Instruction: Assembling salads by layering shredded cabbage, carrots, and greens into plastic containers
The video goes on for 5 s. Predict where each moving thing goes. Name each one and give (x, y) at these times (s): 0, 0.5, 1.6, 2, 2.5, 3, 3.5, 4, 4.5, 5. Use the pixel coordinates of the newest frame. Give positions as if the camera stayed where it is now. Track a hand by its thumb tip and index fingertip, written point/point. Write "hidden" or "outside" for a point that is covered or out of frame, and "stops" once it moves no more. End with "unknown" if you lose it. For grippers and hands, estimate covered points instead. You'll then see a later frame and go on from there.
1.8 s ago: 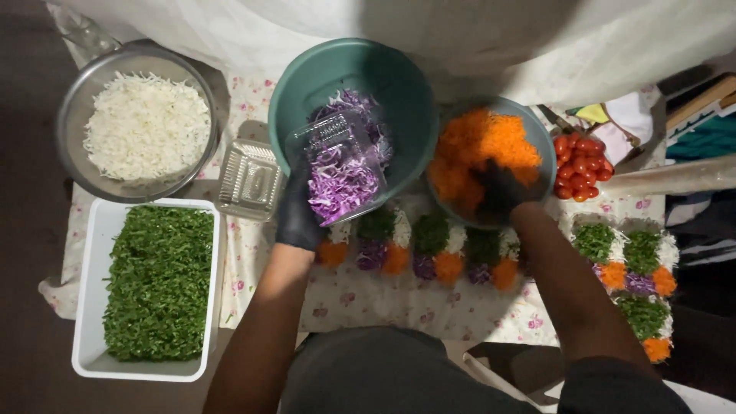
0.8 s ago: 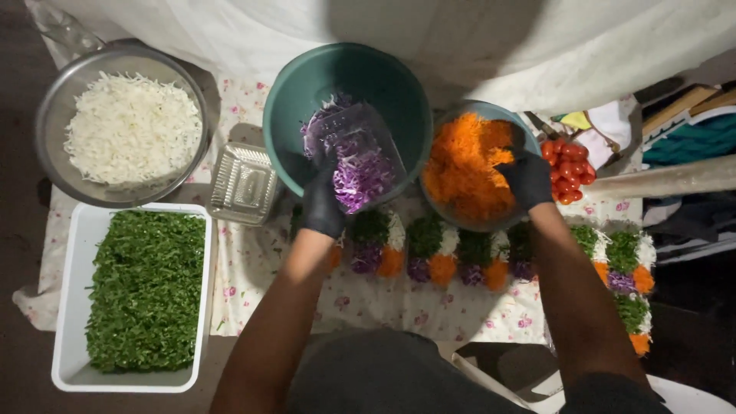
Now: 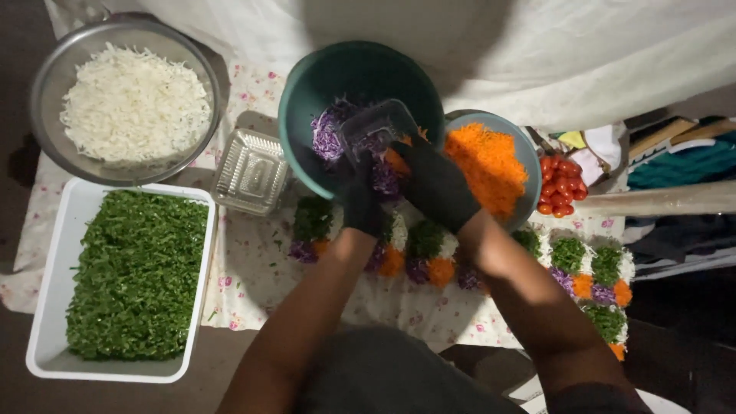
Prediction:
clear plastic salad container: (383, 149) (374, 148) (377, 139) (362, 136) (362, 140) (373, 146) (381, 149) (371, 150) (362, 185) (338, 241)
handful of shredded carrot: (399, 158) (392, 162) (395, 154) (384, 147) (384, 147) (392, 151) (401, 155) (390, 163) (382, 200) (363, 273)
left hand: (374, 132)/(365, 134) (346, 125)/(365, 138) (347, 122)/(354, 128) (336, 114)/(348, 124) (342, 113)/(341, 133) (345, 129)/(352, 132) (360, 121)/(358, 130) (351, 125)/(348, 135) (346, 151)/(338, 140) (310, 216)/(316, 205)
right hand: (394, 171)/(391, 137) (395, 150)/(395, 149) (411, 135)/(411, 129) (403, 171)/(408, 155) (397, 173)/(395, 168) (379, 173)/(386, 176) (364, 185)/(376, 194) (483, 131)/(484, 134) (485, 184)/(484, 166) (308, 227)/(287, 211)

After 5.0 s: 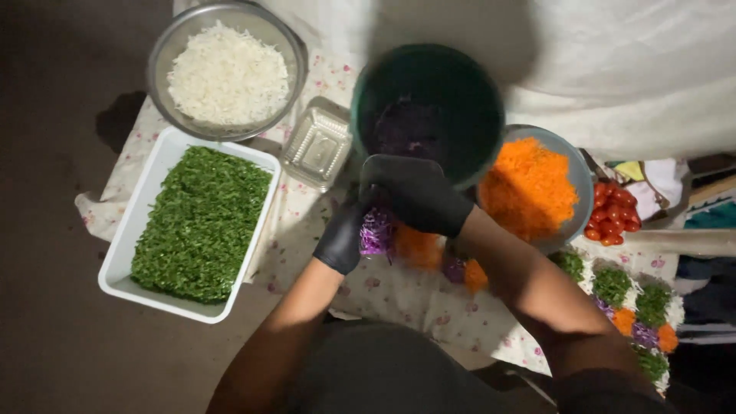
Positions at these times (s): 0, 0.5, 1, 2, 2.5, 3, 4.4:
clear plastic salad container: (400, 210) (268, 228) (213, 216) (199, 175) (194, 155) (236, 139) (147, 148)
handful of shredded carrot: (419, 245) (281, 247) (225, 233) (215, 183) (208, 162) (251, 149) (165, 156)
handful of shredded white cabbage: hidden hidden hidden hidden (267, 65) (167, 80) (146, 123)
left hand: (379, 183)/(382, 177) (253, 212)/(274, 202) (195, 193)/(220, 184) (156, 210)/(175, 199) (168, 131)/(186, 126) (202, 117)/(210, 129) (113, 128)/(124, 130)
right hand: (377, 191)/(362, 172) (248, 204)/(239, 188) (199, 158)/(187, 143) (235, 114)/(238, 87) (259, 71)/(264, 59) (167, 93)/(153, 74) (233, 130)/(237, 107)

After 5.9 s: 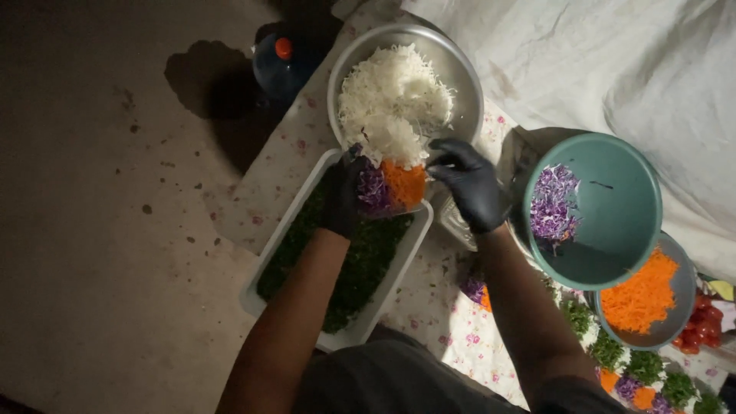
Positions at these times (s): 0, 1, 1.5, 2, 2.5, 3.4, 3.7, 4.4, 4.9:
clear plastic salad container: (385, 171) (382, 171) (338, 170) (332, 175) (346, 176) (390, 166) (390, 168) (392, 167) (380, 172)
handful of shredded carrot: (404, 183) (400, 185) (356, 182) (348, 187) (361, 189) (409, 177) (408, 181) (409, 183) (398, 188)
handful of shredded white cabbage: (396, 143) (389, 142) (343, 142) (334, 146) (347, 148) (396, 140) (396, 144) (398, 142) (388, 146)
left hand: (378, 148)/(374, 155) (369, 148)/(369, 155) (330, 159)/(331, 164) (324, 165)/(324, 169) (333, 162)/(333, 164) (377, 138)/(373, 139) (376, 141)/(372, 141) (375, 134)/(384, 143) (356, 157)/(358, 140)
right hand: (425, 165)/(434, 143) (418, 146)/(425, 133) (374, 158)/(382, 132) (366, 150)/(378, 133) (409, 167)/(406, 154) (421, 131)/(412, 111) (416, 129)/(413, 114) (404, 115)/(402, 106) (434, 103)/(433, 81)

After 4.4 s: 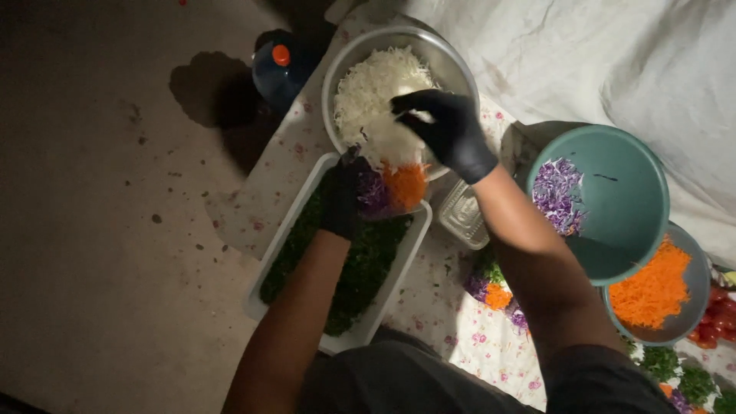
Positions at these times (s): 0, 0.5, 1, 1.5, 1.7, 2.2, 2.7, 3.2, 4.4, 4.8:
clear plastic salad container: (388, 170) (376, 176) (377, 174) (331, 218) (326, 237) (311, 255) (344, 236) (367, 229) (370, 239) (363, 258)
handful of shredded carrot: (405, 185) (394, 191) (394, 190) (348, 234) (342, 253) (325, 274) (358, 256) (376, 258) (380, 263) (370, 286)
handful of shredded white cabbage: (392, 145) (383, 149) (381, 148) (335, 188) (332, 209) (318, 231) (346, 216) hidden (391, 245) (381, 265)
handful of chopped greens: hidden hidden hidden hidden hidden (373, 227) (363, 223) (342, 236) (347, 243) (352, 253)
left hand: (369, 139)/(379, 147) (351, 161)/(353, 144) (346, 160)/(354, 144) (290, 206)/(307, 188) (283, 219)/(298, 200) (267, 230)/(291, 229) (319, 224)/(311, 210) (346, 231)/(344, 209) (345, 239)/(340, 226) (344, 252)/(345, 236)
right hand: (394, 119)/(392, 110) (426, 105)/(424, 84) (405, 133)/(387, 114) (365, 212)/(359, 201) (342, 231)/(347, 218) (382, 233)/(387, 231) (366, 232)/(375, 202) (351, 240)/(344, 220) (335, 222)/(356, 216) (352, 229)/(360, 213)

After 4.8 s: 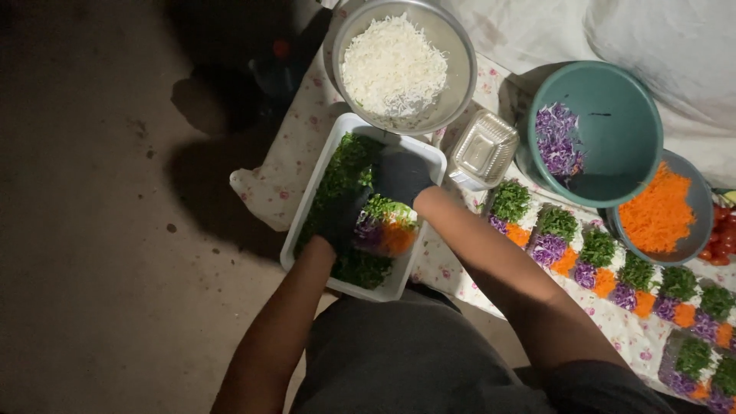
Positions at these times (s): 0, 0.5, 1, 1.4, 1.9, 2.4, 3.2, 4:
handful of shredded carrot: (398, 237) (392, 234) (399, 227) (394, 230) (395, 234) (395, 243) (400, 224) (399, 220)
handful of shredded white cabbage: (406, 215) (403, 209) (405, 203) (406, 199) hidden hidden (408, 189) (405, 182)
handful of chopped greens: (379, 201) (379, 185) (374, 187) (378, 185) (375, 191) (375, 200) (382, 187) (377, 184)
left hand: (370, 205)/(368, 194) (366, 196)/(365, 192) (376, 190)/(375, 183) (370, 195)/(369, 193) (359, 205)/(358, 201) (356, 205)/(354, 199) (359, 180)/(368, 196) (343, 195)/(347, 204)
right hand: (377, 177)/(383, 162) (392, 197)/(396, 158) (382, 189)/(380, 177) (402, 175)/(393, 163) (387, 191)/(382, 183) (371, 231)/(368, 182) (436, 193)/(421, 202) (412, 209)/(413, 205)

